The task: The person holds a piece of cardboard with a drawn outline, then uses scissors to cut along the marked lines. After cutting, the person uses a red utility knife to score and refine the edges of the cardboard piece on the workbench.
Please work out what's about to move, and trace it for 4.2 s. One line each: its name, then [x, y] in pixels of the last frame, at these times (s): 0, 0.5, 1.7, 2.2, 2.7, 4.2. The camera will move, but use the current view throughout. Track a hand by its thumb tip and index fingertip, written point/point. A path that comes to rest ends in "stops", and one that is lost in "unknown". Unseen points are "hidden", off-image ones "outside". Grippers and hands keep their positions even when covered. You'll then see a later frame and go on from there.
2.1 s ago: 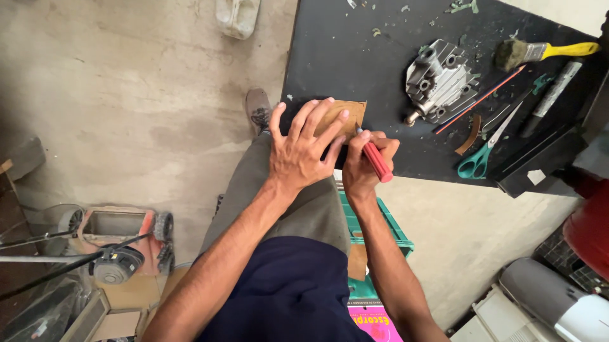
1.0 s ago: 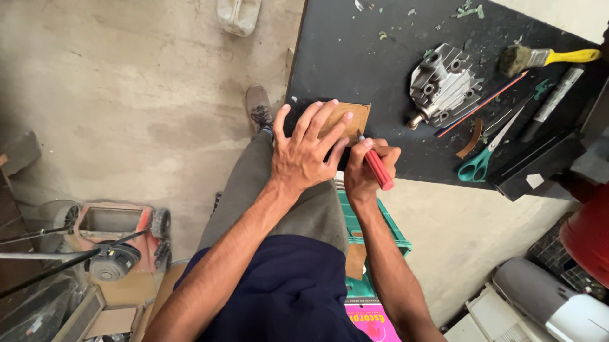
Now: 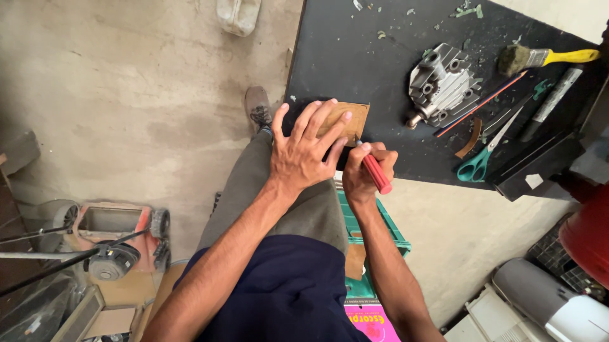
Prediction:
brown cardboard piece: [344, 123] [345, 124] [345, 124] [346, 124] [346, 124] [364, 125]
red utility knife: [373, 168] [382, 166] [373, 165] [372, 167] [372, 168] [379, 151]
left hand: [345, 136]/[350, 115] [346, 136]/[351, 115] [347, 138]/[351, 115] [349, 137]/[352, 116] [348, 137]/[352, 116] [350, 124]/[347, 106]
right hand: [367, 144]/[369, 157] [374, 145]/[378, 157] [366, 141]/[369, 155] [367, 142]/[368, 157] [367, 143]/[368, 157] [365, 131]/[369, 131]

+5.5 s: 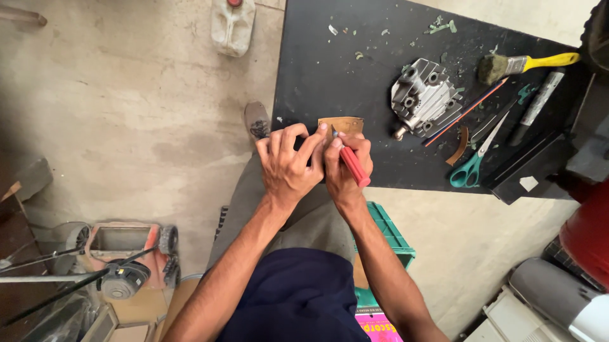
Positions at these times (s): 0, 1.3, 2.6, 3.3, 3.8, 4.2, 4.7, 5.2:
brown cardboard piece: [340, 136] [339, 137] [340, 139] [349, 146] [368, 179] [383, 200] [387, 208] [399, 220]
red utility knife: [351, 160] [347, 160] [346, 161] [402, 153] stops
left hand: [323, 137]/[324, 132] [318, 138]/[325, 133] [322, 138]/[324, 136] [329, 138]/[327, 137] [345, 171]/[336, 160] [364, 190]/[358, 182] [377, 205]/[373, 195] [377, 214]/[375, 216]
right hand: [338, 139]/[341, 141] [336, 138]/[340, 143] [336, 142]/[339, 148] [376, 163]/[391, 178] [405, 169]/[415, 148] [380, 193]/[387, 166] [394, 210]/[397, 182] [380, 220]/[399, 188]

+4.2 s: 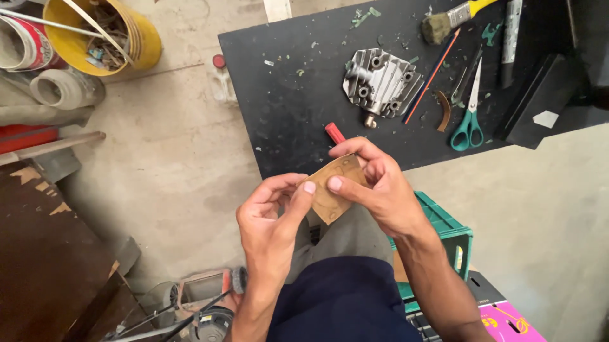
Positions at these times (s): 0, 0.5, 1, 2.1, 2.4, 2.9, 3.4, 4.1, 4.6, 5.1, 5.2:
brown cardboard piece: [335, 188] [333, 194] [344, 202] [348, 203] [351, 201] [350, 200] [349, 194] [313, 188] [306, 166] stops
red utility knife: [339, 140] [339, 140] [339, 140] [339, 140] [339, 140] [339, 140] [339, 140] [339, 140] [339, 149] [381, 158] [377, 160]
left hand: [310, 185]/[306, 180] [319, 195]/[319, 186] [315, 202]/[316, 205] [328, 212]/[330, 211] [331, 216]/[331, 211] [326, 213]/[328, 214] [326, 206]/[328, 208] [296, 186]/[294, 181] [295, 159]/[294, 155] [296, 155]/[289, 158] [293, 157]/[287, 158]
right hand: [329, 183]/[332, 156] [337, 194]/[340, 168] [332, 206]/[342, 172] [343, 217]/[364, 183] [344, 212]/[362, 179] [341, 211]/[357, 178] [341, 205]/[356, 174] [326, 195]/[345, 172] [341, 165]/[358, 146] [361, 165]/[364, 146] [358, 164]/[360, 152]

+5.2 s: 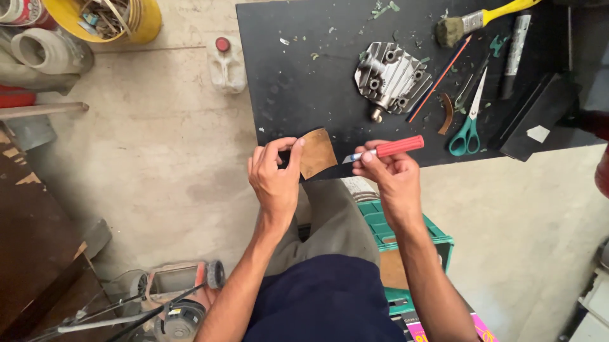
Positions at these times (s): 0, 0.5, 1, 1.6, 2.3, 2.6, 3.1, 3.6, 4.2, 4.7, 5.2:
brown cardboard piece: [315, 153] [315, 146] [313, 146] [307, 143] stops
red utility knife: [388, 150] [372, 156] [348, 158] [345, 155] [344, 153] [344, 155] [341, 159] [338, 162] [341, 164] stops
left hand: [301, 142]/[294, 143] [318, 156]/[297, 133] [307, 148]/[306, 125] [300, 145]/[298, 121] [300, 146]/[298, 121] [301, 147]/[299, 122] [300, 146]/[305, 126] stops
right hand: [365, 156]/[367, 145] [348, 147]/[348, 144] [329, 145]/[330, 138] [326, 145]/[330, 141] [324, 142]/[329, 139] [324, 142]/[329, 140] [323, 145]/[329, 143] [320, 147]/[327, 146] [325, 149]/[330, 150] stops

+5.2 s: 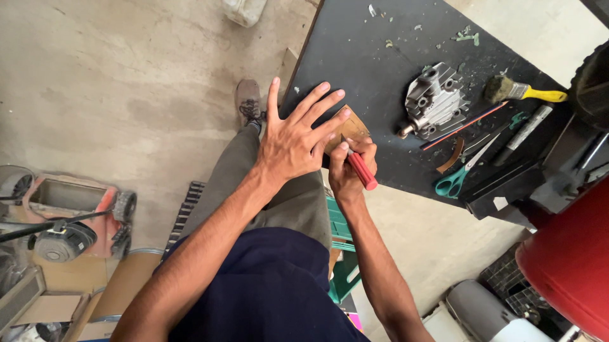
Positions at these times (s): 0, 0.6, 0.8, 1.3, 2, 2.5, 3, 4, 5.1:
brown cardboard piece: [343, 131] [344, 131] [343, 130] [343, 130] [344, 133] [352, 137] [349, 141] [356, 123] [347, 138]
red utility knife: [359, 165] [359, 166] [359, 167] [358, 168] [383, 170] [380, 192] [383, 167] [404, 178] [381, 173]
left hand: [335, 128]/[351, 114] [336, 129]/[351, 112] [334, 129]/[352, 113] [335, 129]/[352, 113] [335, 129]/[354, 112] [340, 137]/[356, 108] [349, 156]/[320, 154] [328, 145]/[341, 106] [345, 154]/[338, 124]
right hand: [346, 143]/[349, 147] [346, 145]/[349, 150] [345, 145]/[349, 149] [345, 145]/[347, 150] [365, 147]/[369, 152] [371, 170]/[375, 167] [374, 146]/[381, 142] [392, 157]/[396, 151] [370, 150]/[374, 148]

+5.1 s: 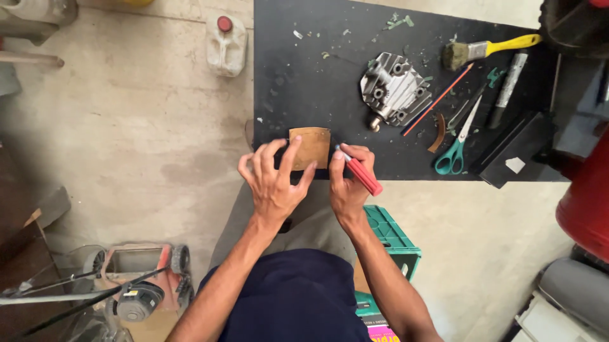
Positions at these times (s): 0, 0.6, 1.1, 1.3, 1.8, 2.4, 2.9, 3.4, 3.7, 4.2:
red utility knife: [358, 170] [339, 162] [338, 162] [337, 161] [337, 161] [335, 164] stops
left hand: [317, 163]/[299, 138] [311, 157]/[307, 134] [310, 158]/[306, 133] [309, 157]/[305, 132] stops
right hand: [340, 152]/[345, 149] [324, 144]/[328, 145] [323, 144]/[327, 145] [322, 142]/[326, 145] [322, 142]/[324, 146] [322, 144]/[325, 151] stops

